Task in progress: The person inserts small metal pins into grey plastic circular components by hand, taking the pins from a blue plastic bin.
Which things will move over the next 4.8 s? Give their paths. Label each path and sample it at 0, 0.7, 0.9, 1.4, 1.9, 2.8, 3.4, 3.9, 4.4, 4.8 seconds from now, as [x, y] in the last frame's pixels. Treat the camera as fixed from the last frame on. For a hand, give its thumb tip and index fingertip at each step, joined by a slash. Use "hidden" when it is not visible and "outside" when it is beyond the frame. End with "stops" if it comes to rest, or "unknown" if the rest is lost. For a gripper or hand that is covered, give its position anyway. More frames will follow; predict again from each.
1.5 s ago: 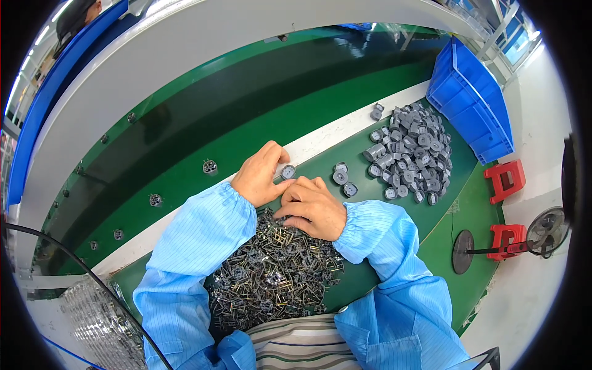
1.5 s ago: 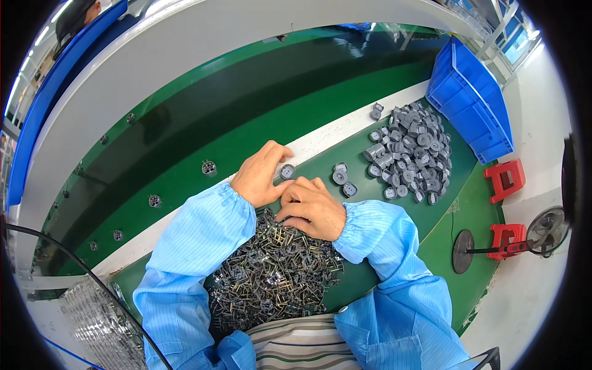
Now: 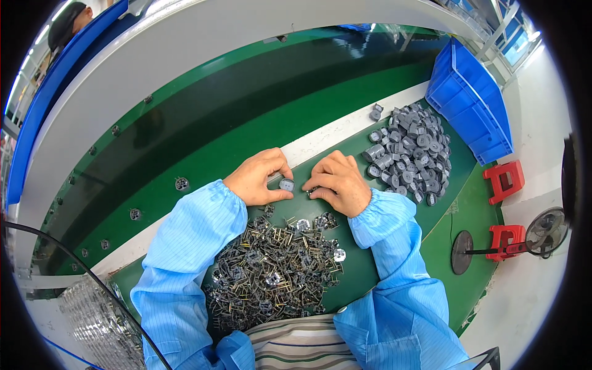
grey round plastic cap: [287, 185] [295, 193] [295, 193] [260, 148] [213, 160] stops
metal pin insert: [310, 192] [296, 192] [295, 191] [260, 145] [213, 158] stops
grey round plastic cap: hidden hidden hidden hidden [306, 186] [289, 170] [289, 181] [291, 186] [293, 190] [291, 192]
metal pin insert: hidden hidden hidden hidden hidden hidden [307, 186] [309, 192] [293, 189] [291, 191]
left hand: [292, 198]/[288, 177] [300, 204]/[292, 185] [301, 204]/[292, 185] [266, 158]/[258, 146] [300, 195]/[304, 172] [294, 179]/[296, 161] [296, 188]/[295, 162] [297, 204]/[296, 180] [302, 202]/[295, 182] [302, 202]/[294, 184]
right hand: [314, 196]/[315, 189] [303, 188]/[307, 183] [303, 189]/[307, 184] [344, 168]/[352, 159] [312, 192]/[310, 177] [283, 221]/[282, 212] [318, 185]/[318, 178] [318, 187]/[321, 182] [305, 185]/[310, 181] [304, 186]/[308, 182]

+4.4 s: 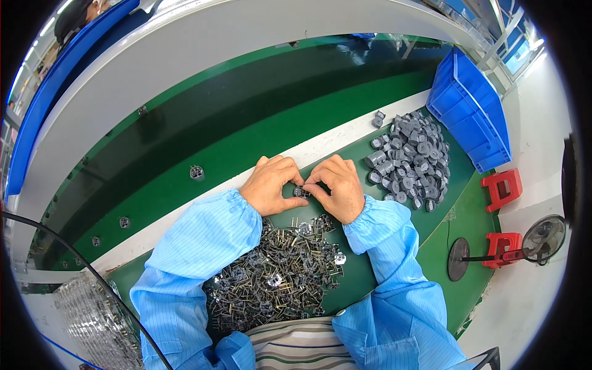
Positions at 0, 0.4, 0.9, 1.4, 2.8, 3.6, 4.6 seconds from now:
grey round plastic cap: [301, 192] [298, 194] [258, 149] [213, 170] stops
metal pin insert: [302, 191] [299, 193] [258, 146] [213, 169] stops
grey round plastic cap: hidden hidden hidden hidden [299, 174] [302, 192] [252, 146]
metal pin insert: hidden hidden hidden [302, 197] [321, 174] [306, 192] [252, 144]
left hand: [304, 206]/[297, 186] [304, 205]/[296, 187] [266, 158]/[258, 145] [286, 170]/[290, 155] [291, 206]/[306, 181] [307, 206]/[297, 187] [256, 154]/[248, 140]
right hand: [307, 188]/[312, 184] [306, 190]/[310, 186] [296, 232]/[298, 226] [308, 202]/[312, 195] [327, 172]/[332, 170] [308, 188]/[313, 183] [313, 227]/[314, 223]

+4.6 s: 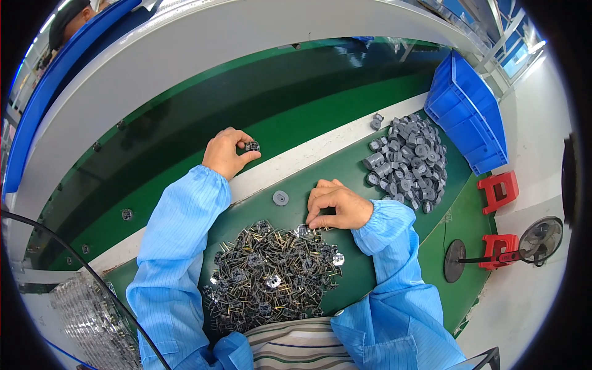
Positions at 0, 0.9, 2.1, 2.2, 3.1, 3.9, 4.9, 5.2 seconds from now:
grey round plastic cap: [252, 147] [157, 199] stops
metal pin insert: [252, 145] [157, 198] stops
grey round plastic cap: [280, 198] hidden [297, 189] [297, 189] [249, 146] [298, 190] stops
metal pin insert: hidden [317, 192] [299, 189] [299, 188] [249, 143] [299, 189] stops
left hand: [255, 155]/[248, 141] [296, 180]/[296, 173] [300, 199]/[292, 183] [300, 200]/[292, 183] [255, 153]/[244, 136] [301, 199]/[298, 169] [302, 202]/[298, 185] [302, 202]/[299, 184]
right hand: [312, 228]/[312, 224] [315, 188]/[322, 183] [304, 184]/[307, 181] [304, 184]/[308, 182] [343, 166]/[358, 143] [305, 190]/[308, 176] [314, 183]/[317, 178] [305, 191]/[311, 186]

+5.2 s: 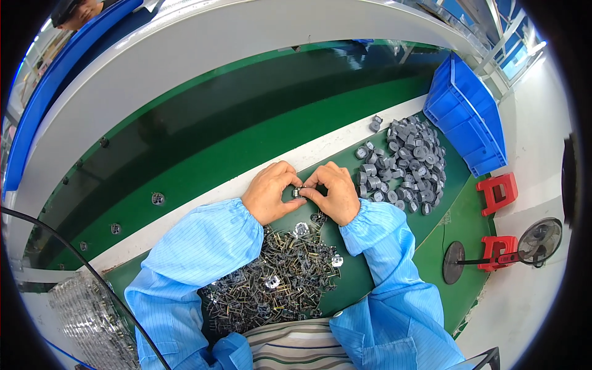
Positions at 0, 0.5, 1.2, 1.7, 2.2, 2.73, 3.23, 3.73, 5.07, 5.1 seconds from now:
grey round plastic cap: [298, 193] [258, 149] [161, 189] stops
metal pin insert: [298, 191] [258, 147] [161, 188] stops
metal pin insert: [317, 219] [317, 219] [316, 218] [314, 196] [316, 203] [305, 208] [298, 212] [298, 206] [315, 186] [314, 189]
left hand: [300, 204]/[297, 186] [261, 158]/[254, 145] [300, 205]/[300, 178] [297, 204]/[297, 185] [297, 199]/[293, 182] stops
right hand: [303, 193]/[309, 188] [346, 161]/[349, 147] [321, 211]/[314, 202] [316, 193]/[318, 190] [316, 206]/[319, 201] [311, 213]/[306, 200] [304, 218]/[305, 212] [309, 204]/[304, 196] [318, 183]/[318, 178] [317, 184]/[318, 179]

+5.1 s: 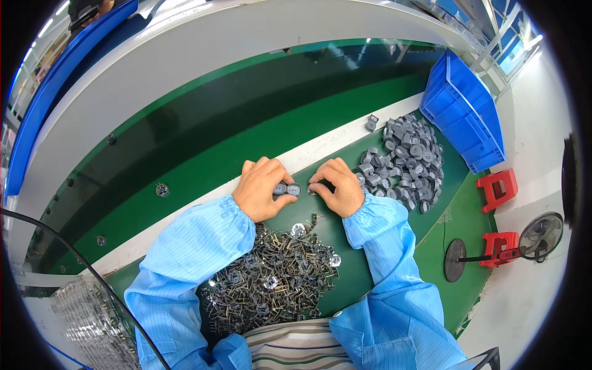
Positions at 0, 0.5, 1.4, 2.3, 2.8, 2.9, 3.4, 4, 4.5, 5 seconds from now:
grey round plastic cap: [293, 190] [294, 194] [271, 156] [175, 214] stops
metal pin insert: [311, 189] [298, 194] [271, 154] [175, 212] stops
grey round plastic cap: [279, 189] [285, 194] [263, 201] [287, 189] [289, 191] [288, 191] [290, 195] [274, 163] [258, 172] [228, 188]
metal pin insert: hidden hidden [316, 227] [313, 185] [316, 189] [316, 189] [288, 195] [285, 160] [259, 172] [227, 187]
left hand: [293, 199]/[289, 184] [298, 206]/[292, 190] [273, 168]/[267, 156] [291, 199]/[292, 181] [292, 204]/[290, 182] [293, 208]/[288, 185] [297, 208]/[286, 189] [273, 175]/[263, 163] [277, 177]/[276, 150] [288, 195]/[293, 173]
right hand: [315, 184]/[316, 179] [300, 192]/[305, 187] [321, 231]/[312, 218] [316, 185]/[319, 182] [316, 193]/[313, 184] [314, 192]/[313, 184] [297, 193]/[303, 189] [322, 169]/[334, 145] [337, 163]/[349, 147] [339, 156]/[355, 138]

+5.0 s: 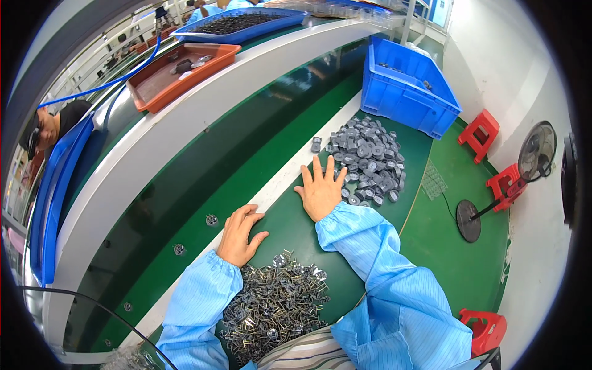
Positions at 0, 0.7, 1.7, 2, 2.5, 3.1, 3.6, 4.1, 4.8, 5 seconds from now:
grey round plastic cap: hidden hidden [277, 234] [275, 230] [265, 226] [258, 233] [266, 229] [263, 227] [274, 238] [268, 230]
grey round plastic cap: hidden hidden [275, 223] [262, 231] [253, 227] [253, 230] [254, 231] [253, 232] [261, 240] [257, 234]
left hand: [266, 236]/[262, 216] [264, 236]/[261, 219] [269, 239]/[268, 226] [267, 237]/[262, 227] [261, 235]/[257, 218] [264, 240]/[261, 225] [258, 238]/[260, 222] [261, 236]/[261, 220] [272, 245]/[271, 231] [269, 239]/[266, 226]
right hand: [298, 186]/[306, 165] [299, 194]/[299, 183] [273, 233]/[267, 217] [285, 218]/[281, 210] [267, 234]/[264, 220] [270, 237]/[271, 228] [274, 269]/[275, 263] [270, 228]/[277, 223] [282, 223]/[284, 217] [281, 236]/[285, 230]

